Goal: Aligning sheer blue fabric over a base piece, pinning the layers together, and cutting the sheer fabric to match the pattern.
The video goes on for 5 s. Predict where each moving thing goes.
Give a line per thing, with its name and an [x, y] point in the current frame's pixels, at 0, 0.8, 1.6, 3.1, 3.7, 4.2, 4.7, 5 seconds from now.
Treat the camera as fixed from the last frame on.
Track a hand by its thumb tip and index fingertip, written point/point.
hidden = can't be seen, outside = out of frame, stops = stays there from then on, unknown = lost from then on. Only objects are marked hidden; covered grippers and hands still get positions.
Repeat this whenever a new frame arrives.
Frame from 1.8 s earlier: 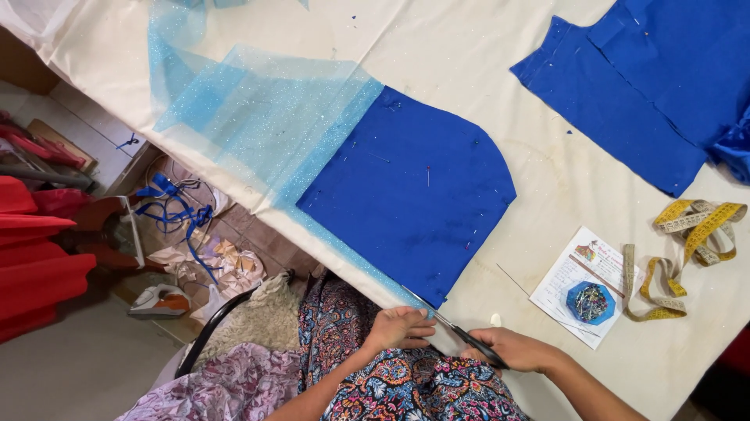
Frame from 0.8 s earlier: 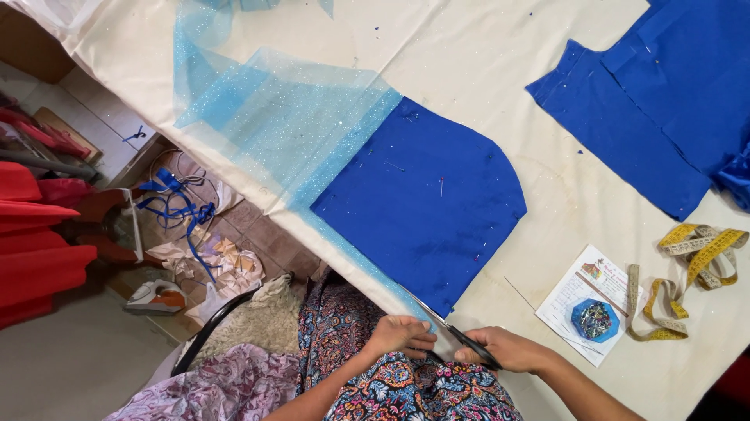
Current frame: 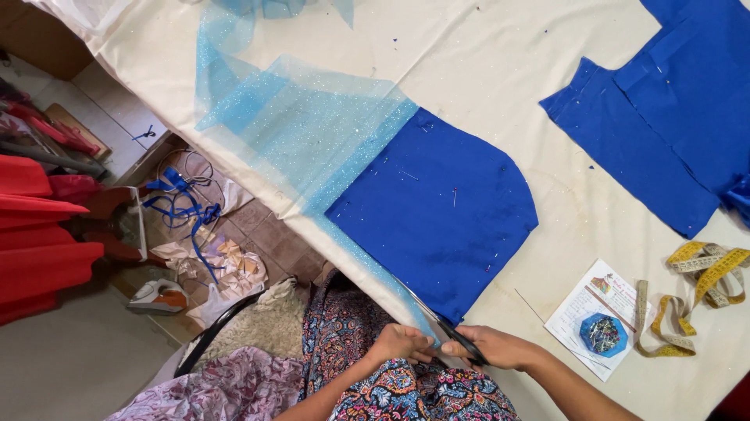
black-handled scissors: [443, 323] [431, 313] [417, 301] [389, 277] [379, 266] [372, 260] [366, 254] [364, 251]
left hand: [434, 341]/[431, 346] [426, 346]/[422, 347] [418, 346]/[413, 347] stops
right hand: [443, 347]/[458, 355] [426, 334]/[448, 345] [411, 321]/[433, 332] [383, 295]/[407, 307] [371, 285]/[397, 295] [363, 278]/[390, 287] [356, 271]/[383, 280] [354, 270]/[383, 278]

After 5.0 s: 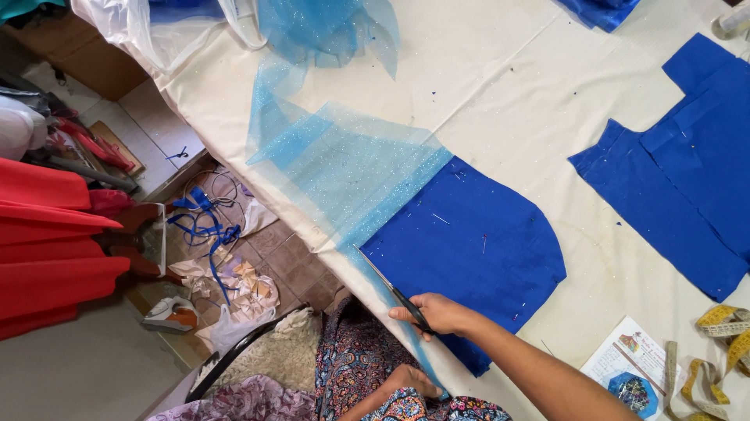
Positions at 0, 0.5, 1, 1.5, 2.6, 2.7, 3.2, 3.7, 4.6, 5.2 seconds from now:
black-handled scissors: [398, 295] [396, 294] [426, 341] [402, 346] [333, 279] [333, 279] [336, 274] [344, 260] [358, 240] [371, 227]
sheer light blue glitter fabric piece: [349, 173] [350, 175] [336, 169] [345, 167] [350, 162] stops
left hand: [442, 392]/[434, 390] [385, 359]/[386, 364] [233, 177]/[235, 181] [350, 255]/[344, 239] [347, 246]/[339, 242] [347, 246]/[339, 242] [347, 246]/[339, 242] [347, 247]/[341, 239] [344, 241]/[340, 240] [347, 232]/[341, 237]
right hand: [388, 313]/[415, 323] [386, 312]/[407, 321] [434, 367]/[426, 368] [413, 390]/[405, 371] [317, 286]/[312, 302] [315, 287]/[310, 301] [311, 280]/[306, 293] [326, 261]/[313, 281] [343, 233]/[319, 260] [355, 223]/[328, 254]

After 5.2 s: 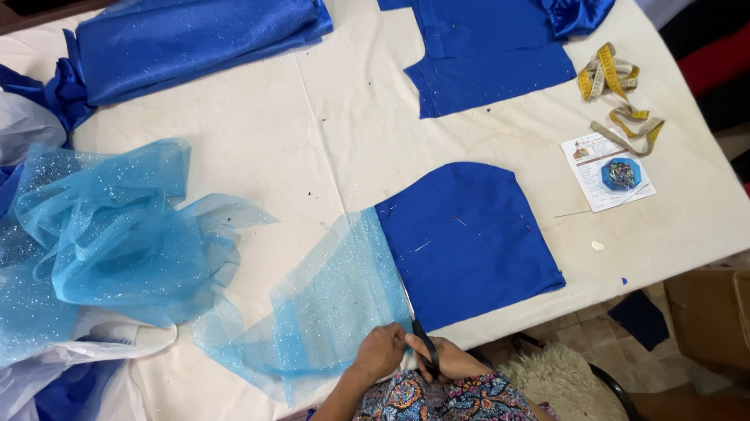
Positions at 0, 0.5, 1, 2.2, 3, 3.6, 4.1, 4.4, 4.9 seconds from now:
black-handled scissors: [416, 323] [415, 316] [412, 310] [408, 292] [401, 276] [398, 262] [394, 254] [393, 251] [439, 247]
left hand: [402, 340]/[404, 348] [404, 340]/[400, 349] [395, 267]/[389, 274] [388, 271]/[388, 277] stops
right hand: [407, 337]/[423, 376] [406, 327]/[416, 358] [403, 320]/[414, 348] [395, 300]/[406, 321] [388, 280]/[397, 302] [385, 267]/[390, 289] [381, 258]/[391, 281] [380, 257]/[391, 280] [427, 271]/[434, 274]

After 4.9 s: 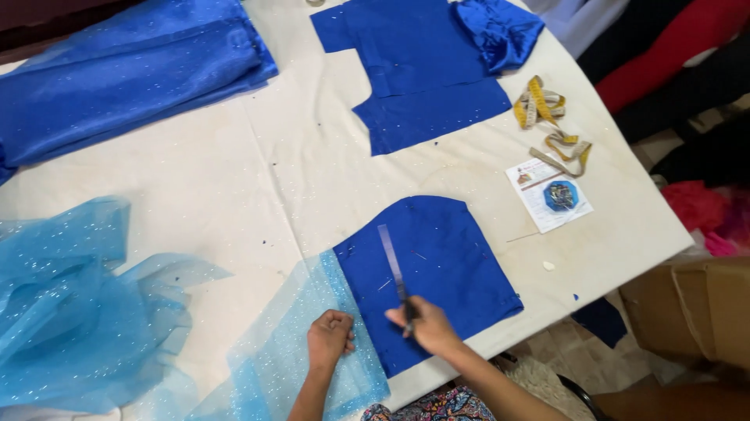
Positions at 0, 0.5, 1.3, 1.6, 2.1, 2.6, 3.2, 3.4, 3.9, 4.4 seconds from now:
black-handled scissors: [400, 284] [545, 264] [533, 263] [533, 263] [533, 263] [533, 263] [534, 263] [535, 262] [633, 209] [653, 204]
sheer light blue glitter fabric piece: [293, 345] [291, 347] [290, 361] stops
blue octagonal pin container: [560, 195] [560, 195] [572, 193] [595, 193] stops
left hand: [350, 316]/[352, 321] [344, 322]/[333, 314] [355, 322]/[338, 325] [357, 327]/[340, 331] [369, 334]/[359, 339] [368, 338]/[366, 340] stops
right hand: [388, 313]/[397, 314] [553, 292]/[566, 281] [558, 204]/[583, 180] [581, 201]/[607, 182] [558, 263]/[568, 276] [556, 268]/[566, 280] [531, 262]/[545, 263] [532, 258]/[542, 261] [630, 201]/[631, 198] [620, 211]/[623, 207]

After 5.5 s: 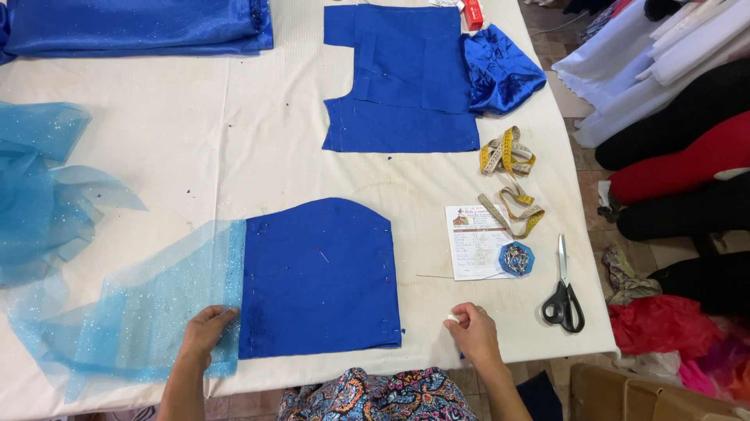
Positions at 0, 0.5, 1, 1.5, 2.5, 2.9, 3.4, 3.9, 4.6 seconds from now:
sheer light blue glitter fabric piece: [162, 308] [162, 308] [162, 308] [162, 308] [162, 308] [162, 308] [162, 308] [159, 314] [146, 314]
blue octagonal pin container: [516, 258] [516, 258] [516, 258] [516, 258] [516, 260] [528, 254] stops
small white tailor's chalk: [452, 317] [481, 303] [487, 307] [496, 310] [522, 268] [536, 262] [540, 258] [540, 258] hidden
left hand: [236, 310]/[232, 317] [236, 310]/[233, 316] [235, 311]/[233, 317] [235, 311]/[233, 316] [236, 309]/[232, 315] [235, 310]/[233, 314] [236, 310]/[234, 316] [234, 323]/[229, 320] [223, 360]/[230, 354]
right hand: [448, 321]/[452, 317] [477, 305]/[483, 303] [482, 305]/[488, 302] [489, 304]/[494, 304] [496, 261]/[534, 254] [517, 261]/[541, 246] [480, 286]/[480, 281] [375, 313]/[374, 306] [233, 359]/[206, 330]

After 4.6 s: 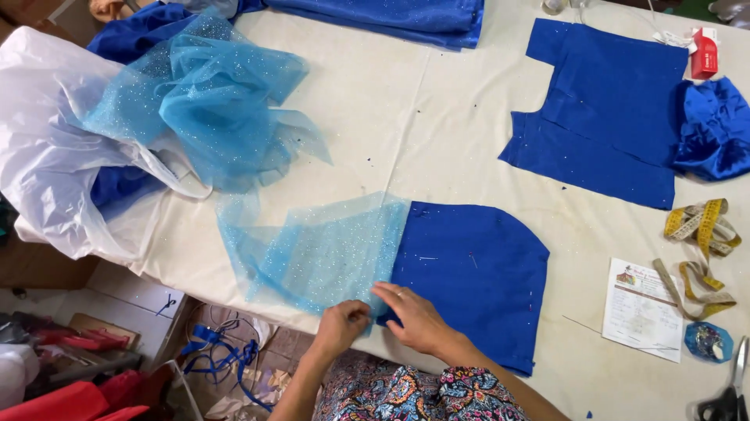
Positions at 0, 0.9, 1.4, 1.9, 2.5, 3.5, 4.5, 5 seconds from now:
sheer light blue glitter fabric piece: [322, 255] [319, 258] [318, 254] [309, 256] [309, 256] [278, 257] hidden hidden
left hand: [364, 319]/[371, 316] [342, 306]/[352, 300] [352, 320]/[357, 299] [334, 315]/[341, 296] [240, 244]/[219, 247] [147, 233]/[154, 225] unknown
right hand: [387, 323]/[371, 289] [376, 355]/[375, 347] [404, 332]/[402, 327] [381, 261]/[381, 255] [377, 211]/[384, 187] [368, 225]/[379, 223] [180, 234]/[208, 222] [394, 340]/[400, 338]

